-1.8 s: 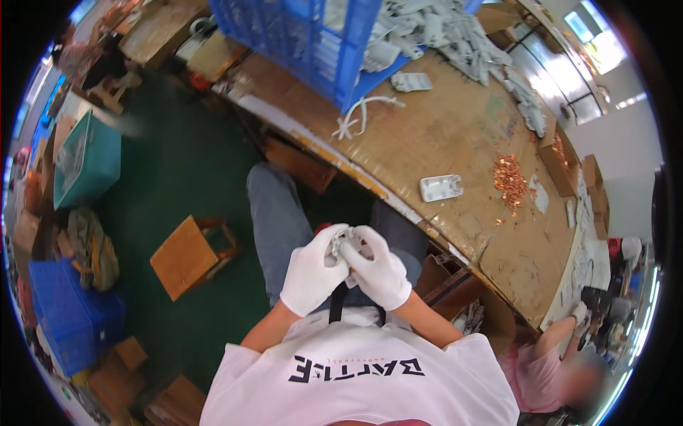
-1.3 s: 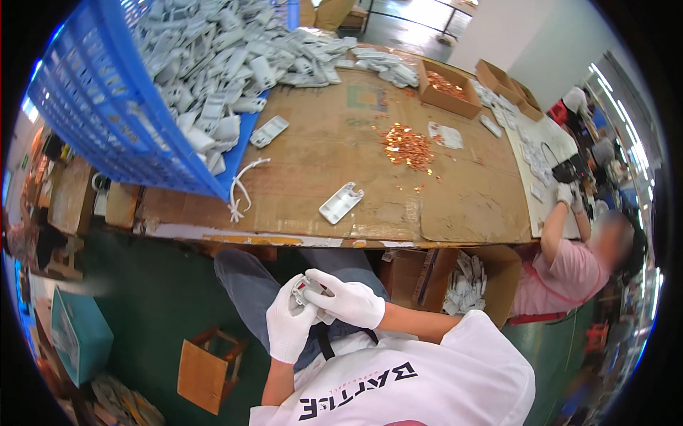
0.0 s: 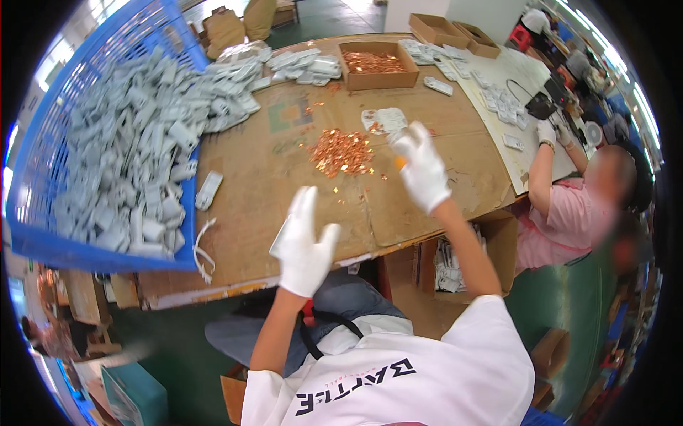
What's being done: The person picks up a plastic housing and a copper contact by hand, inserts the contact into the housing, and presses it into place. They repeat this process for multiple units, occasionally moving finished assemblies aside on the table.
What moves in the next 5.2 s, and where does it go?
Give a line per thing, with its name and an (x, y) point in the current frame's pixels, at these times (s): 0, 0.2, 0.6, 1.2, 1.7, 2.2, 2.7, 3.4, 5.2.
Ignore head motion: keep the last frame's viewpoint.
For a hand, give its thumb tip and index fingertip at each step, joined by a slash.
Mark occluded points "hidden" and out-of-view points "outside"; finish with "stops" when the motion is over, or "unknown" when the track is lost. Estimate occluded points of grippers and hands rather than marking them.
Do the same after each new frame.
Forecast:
white plastic housing: (399, 142) (478, 115) (457, 110) stops
white plastic housing: (209, 190) (216, 184) (227, 175) (267, 180) (260, 215) (266, 252) (273, 287) (276, 279) (299, 257)
left hand: (326, 226)/(307, 191) (242, 195)/(234, 173) (232, 193)/(234, 183) (263, 176)/(260, 166) (263, 216)/(266, 214) (265, 274)/(256, 265) (262, 280)/(274, 271) (289, 277)/(278, 269) (309, 241)/(309, 228)
right hand: (407, 162)/(405, 146) (467, 127)/(474, 117) (414, 140)/(403, 132) (402, 137)/(400, 134) (284, 240)/(275, 228) (271, 266)/(256, 264) (287, 271)/(273, 269) (288, 270)/(283, 268) (325, 248)/(314, 232)

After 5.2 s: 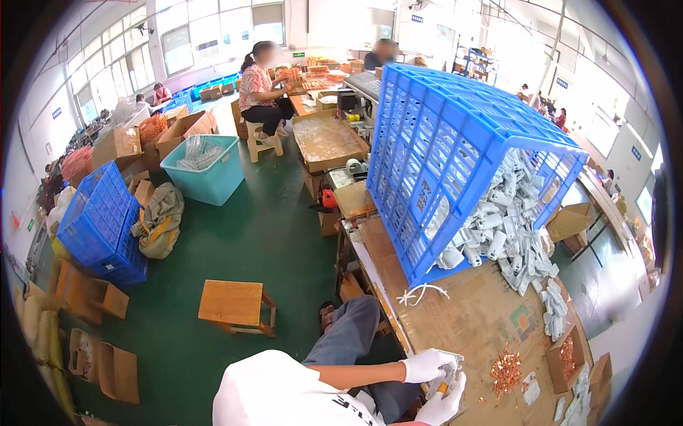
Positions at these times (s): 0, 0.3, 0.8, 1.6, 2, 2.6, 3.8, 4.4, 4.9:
white plastic housing: (446, 373) (456, 348) (467, 373) (489, 389) (479, 388) outside stops
left hand: (445, 372)/(454, 369) (446, 353)/(453, 352) (459, 366)/(463, 366) (483, 383)/(487, 384) (474, 379)/(475, 380) (459, 257)/(473, 238) (473, 322)/(483, 314) (472, 332)/(477, 323) (476, 338)/(481, 335)
right hand: (445, 386)/(455, 374) (440, 374)/(451, 358) (450, 386)/(462, 375) (464, 403)/(478, 391) (455, 400)/(469, 388) outside (528, 395)/(531, 391) (476, 339)/(481, 334) (481, 342)/(494, 335)

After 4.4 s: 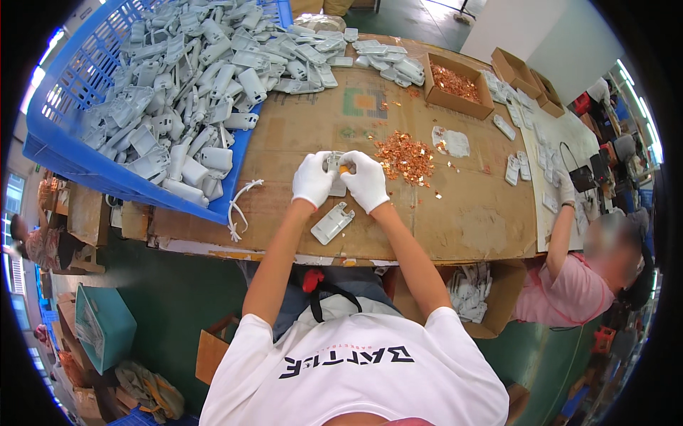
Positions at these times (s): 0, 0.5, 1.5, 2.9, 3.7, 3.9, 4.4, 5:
white plastic housing: (336, 174) (344, 173) (353, 247) (372, 241) (506, 159) stops
white plastic housing: hidden hidden hidden hidden hidden (277, 142) (305, 154) (310, 145)
left hand: (336, 169)/(329, 157) (338, 180)/(339, 171) (352, 253)/(351, 239) (374, 240)/(376, 228) (239, 134)/(236, 131) (286, 156)/(282, 159) (305, 181)/(300, 181) (315, 143)/(305, 132)
right hand: (344, 171)/(344, 163) (350, 173)/(353, 156) (363, 249)/(357, 237) (369, 259)/(398, 220) (441, 150)/(439, 146) (444, 157)/(443, 155) (437, 155)/(436, 154) (394, 158)/(389, 151)

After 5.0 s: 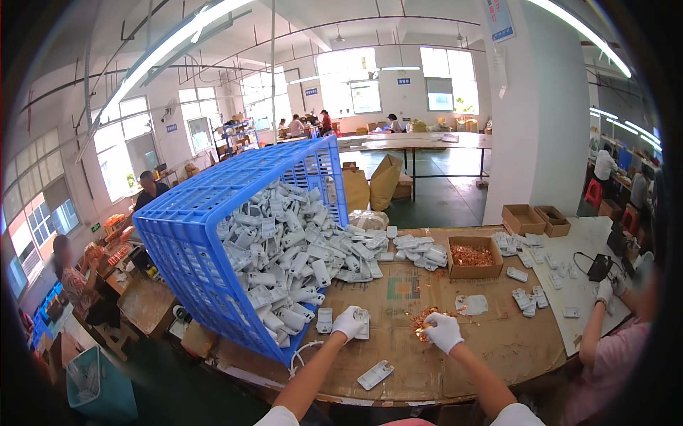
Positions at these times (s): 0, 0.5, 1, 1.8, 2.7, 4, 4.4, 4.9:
white plastic housing: (362, 324) (363, 373) (348, 383) (364, 389) (364, 405) (346, 412) (352, 417) outside
left hand: (366, 322)/(359, 314) (366, 373)/(362, 361) (352, 387)/(342, 372) (363, 395)/(357, 382) (364, 409)/(360, 397) (343, 413)/(341, 404) (347, 418)/(346, 406) (344, 425)/(342, 418)
right hand: (428, 328)/(424, 324) (367, 371)/(365, 364) (349, 388)/(349, 380) (366, 392)/(363, 379) (364, 404)/(355, 389) (355, 413)/(346, 402) (360, 418)/(355, 407) outside/(349, 417)

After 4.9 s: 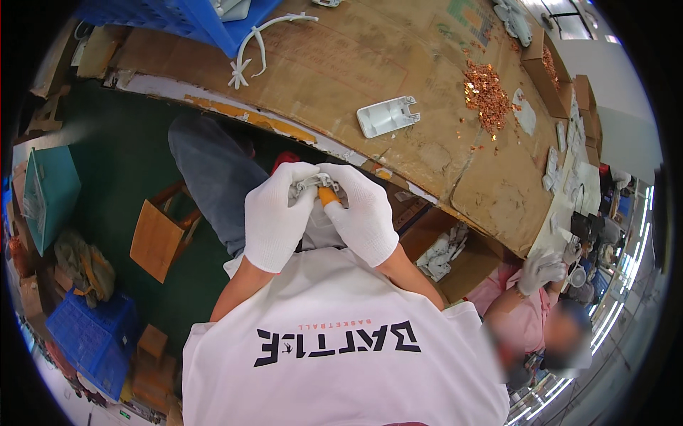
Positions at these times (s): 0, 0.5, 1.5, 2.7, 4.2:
white plastic housing: (315, 195) (324, 227) (439, 145) hidden hidden
white plastic housing: (328, 2) (328, 2) (328, 2) outside (408, 194)
left hand: (311, 188)/(312, 172) (321, 222)/(323, 211) (345, 175)/(348, 139) (350, 8)/(351, 6) (413, 195)/(420, 147)
right hand: (328, 198)/(323, 173) (339, 230)/(335, 214) (429, 164)/(442, 137) (512, 131)/(513, 125) (398, 236)/(433, 215)

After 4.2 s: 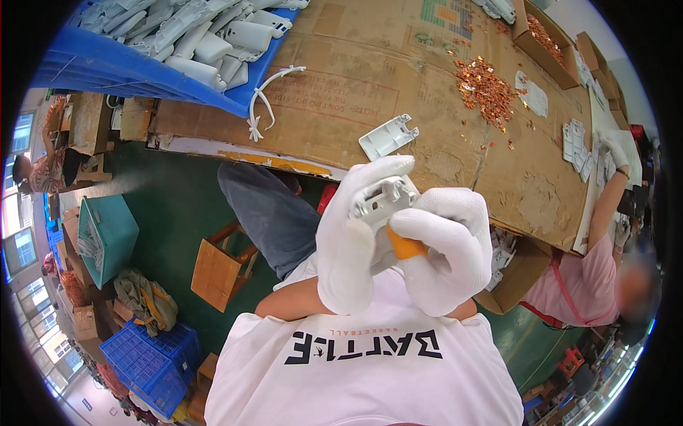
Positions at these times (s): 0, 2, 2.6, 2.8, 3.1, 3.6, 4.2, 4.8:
white plastic housing: (382, 206) (380, 224) (540, 110) (571, 147) (567, 143) hidden hidden hidden
white plastic housing: hidden hidden hidden hidden hidden hidden (316, 47) (386, 101)
left hand: (356, 206)/(394, 162) (374, 228)/(375, 217) (321, 215)/(315, 182) (304, 236)/(298, 211) (284, 104)/(287, 66) (272, 24)/(266, 21) (303, 32)/(297, 30) (366, 82)/(360, 82)
right hand: (389, 245)/(399, 220) (381, 227)/(379, 225) (528, 126)/(556, 108) (573, 137)/(588, 140) (533, 102)/(539, 89) (490, 97)/(488, 94) (492, 92)/(489, 87) (455, 121)/(452, 117)

